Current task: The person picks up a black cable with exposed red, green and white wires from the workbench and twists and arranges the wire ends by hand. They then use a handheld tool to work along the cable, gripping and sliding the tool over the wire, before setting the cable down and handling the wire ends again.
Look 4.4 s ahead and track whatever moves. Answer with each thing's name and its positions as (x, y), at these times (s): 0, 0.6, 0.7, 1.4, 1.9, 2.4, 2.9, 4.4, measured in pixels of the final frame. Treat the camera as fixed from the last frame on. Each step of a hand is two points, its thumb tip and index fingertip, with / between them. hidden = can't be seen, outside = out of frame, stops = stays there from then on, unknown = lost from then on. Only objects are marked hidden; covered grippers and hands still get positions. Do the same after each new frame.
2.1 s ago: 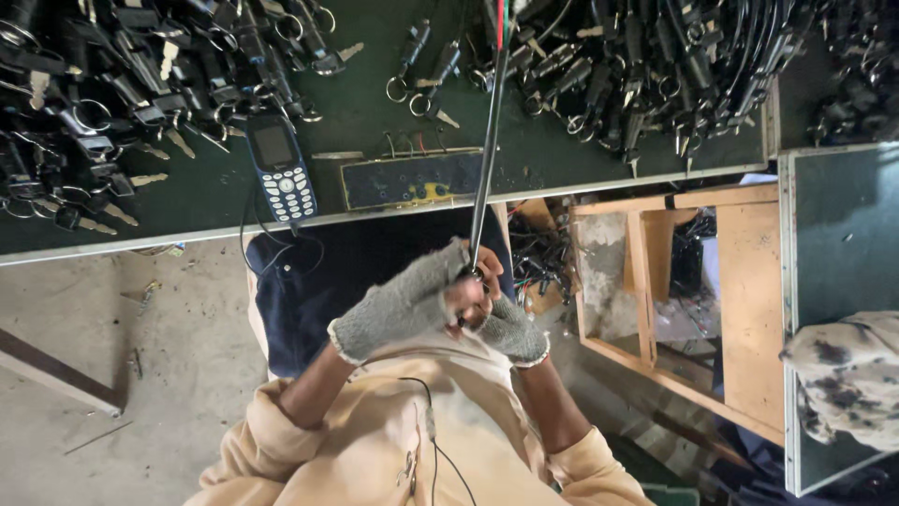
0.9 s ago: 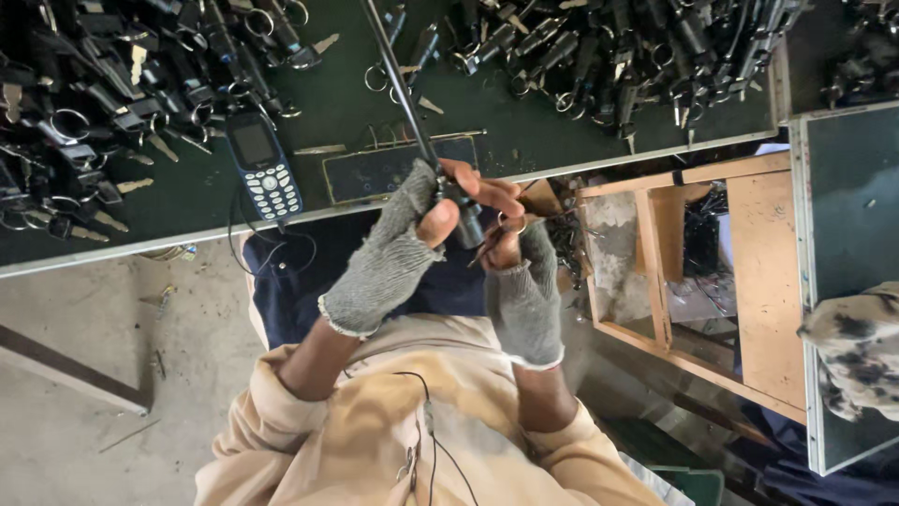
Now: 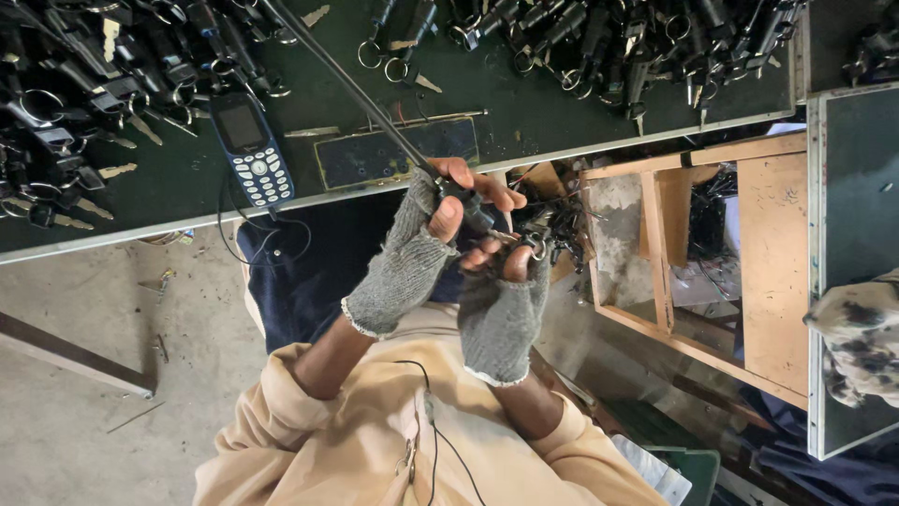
black ignition switch with cable and keys: (466, 208) (461, 205) (460, 207) (466, 218) (474, 235) (449, 239) (455, 240) outside
left hand: (446, 203)/(465, 180) (435, 199)/(460, 176) (427, 202)/(460, 175) (448, 226)/(466, 198) (467, 237)/(479, 208) (449, 235)/(453, 216) (456, 245)/(460, 225) (415, 31)/outside
right hand: (527, 250)/(512, 237) (519, 266)/(519, 254) (509, 261)/(500, 252) (519, 265)/(493, 266) (484, 272)/(474, 254) (483, 264)/(465, 263) (461, 275)/(460, 268) (495, 175)/(473, 180)

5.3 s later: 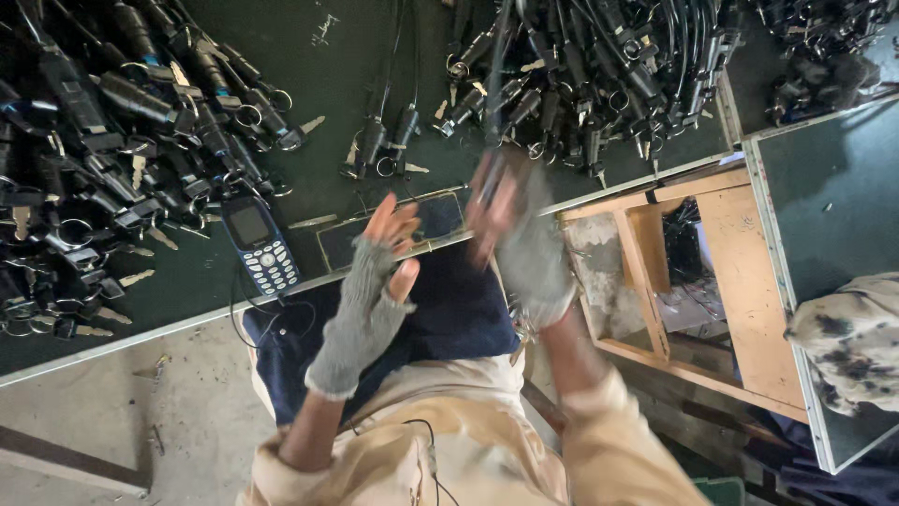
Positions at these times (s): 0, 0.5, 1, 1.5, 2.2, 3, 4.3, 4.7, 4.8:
black ignition switch with red, green and white wire ends: (492, 169) (425, 298) (414, 307) (419, 309) (424, 316) (396, 304) (402, 310) (390, 309) (390, 301)
black ignition switch with key ring: (371, 141) (371, 141) (371, 141) (371, 141) (371, 141) (371, 141) hidden (276, 132) (276, 132)
black ignition switch with blue band and keys: (405, 129) (405, 129) (405, 129) (405, 129) (405, 129) (405, 129) hidden (308, 138) (308, 138)
left hand: (409, 258)/(397, 206) (415, 280)/(426, 257) (395, 270)/(399, 263) (420, 286)/(388, 248) (420, 299)/(410, 264) (399, 301)/(357, 264) (399, 318)/(392, 285) (386, 312)/(369, 274) (386, 306)/(373, 278)
right hand: (479, 176)/(467, 152) (465, 280)/(439, 260) (453, 285)/(449, 274) (445, 305)/(445, 289) (455, 293)/(448, 292) (441, 322)/(439, 304) unknown

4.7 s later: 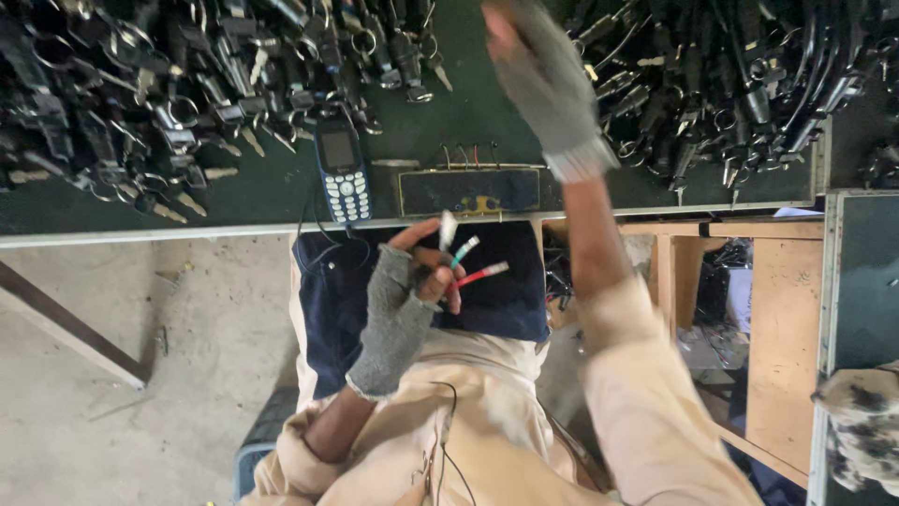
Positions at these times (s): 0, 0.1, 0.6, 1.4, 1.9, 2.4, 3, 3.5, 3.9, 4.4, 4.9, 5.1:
black ignition switch with red, green and white wire ends: (449, 270) (450, 263) (466, 297) (454, 296) (462, 286) (468, 288) (468, 288) (472, 272) stops
left hand: (446, 272)/(436, 231) (446, 267)/(438, 236) (464, 283)/(462, 260) (447, 265)/(459, 264) (459, 251)/(459, 265) (464, 253)/(466, 260) (466, 256)/(465, 272) (477, 238)/(469, 254) (484, 246)/(473, 264) (458, 233)/(477, 247) (459, 241)/(486, 239) (467, 243)/(483, 239)
right hand: (499, 64)/(505, 45) (509, 162)/(499, 146) (489, 272)/(480, 256) (507, 259)/(492, 253) (493, 229)/(478, 236) (497, 227)/(484, 233) (496, 233)/(481, 237) (483, 233)/(475, 236) (479, 234)/(473, 233) (476, 232)/(469, 233) (478, 251)/(466, 238) (478, 237)/(466, 237)

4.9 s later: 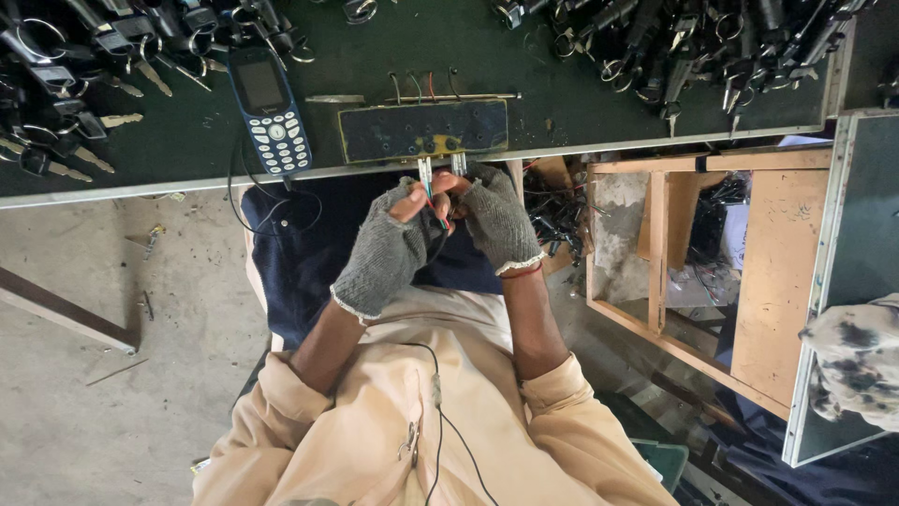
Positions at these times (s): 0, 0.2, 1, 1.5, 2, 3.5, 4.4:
left hand: (420, 185)/(453, 181) (429, 187)/(449, 181) (435, 162)/(446, 177) (435, 166)/(451, 184) (436, 177)/(429, 184) (443, 174)/(430, 199) (441, 173)/(427, 196)
right hand: (448, 195)/(433, 181) (445, 179)/(432, 180) (443, 173)/(437, 188) (443, 175)/(439, 188) (441, 166)/(433, 173) stops

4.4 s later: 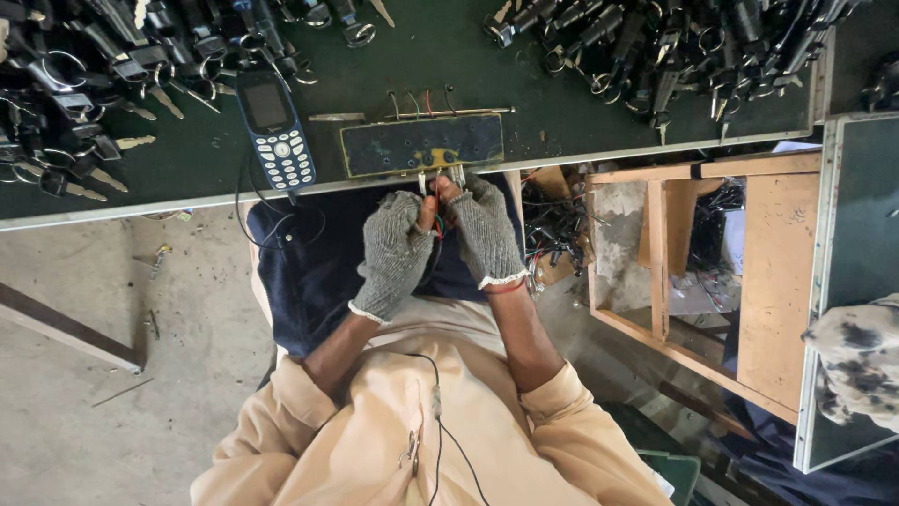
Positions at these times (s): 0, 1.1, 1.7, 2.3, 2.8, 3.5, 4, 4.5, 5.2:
black ignition switch with red, green and white wire ends: (438, 228) (429, 227) (426, 225) (430, 212) (441, 255) (478, 275) (489, 269) (488, 263) (473, 241)
left hand: (439, 186)/(426, 208) (419, 192)/(411, 202) (421, 173)/(418, 200) (419, 155)/(433, 184) (447, 222)/(439, 213) (486, 295)/(496, 252) (496, 287)/(486, 260) (494, 282)/(491, 256) (484, 264)/(475, 230)
right hand: (440, 175)/(431, 182) (420, 183)/(417, 184) (447, 219)/(429, 212) (381, 242)/(374, 220) (462, 281)/(461, 254) (519, 278)/(504, 273) (514, 285)/(516, 266) (520, 278)/(520, 261) (534, 219)/(525, 192)

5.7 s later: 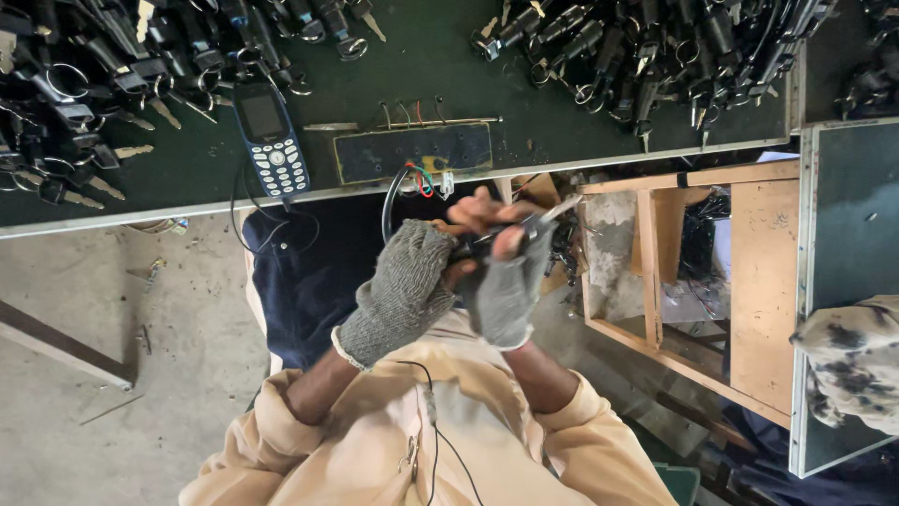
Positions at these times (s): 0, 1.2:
black ignition switch with red, green and white wire ends: (471, 246) (569, 308)
left hand: (471, 265)/(460, 237) (483, 357)/(512, 312)
right hand: (513, 236)/(504, 210) (619, 272)/(626, 212)

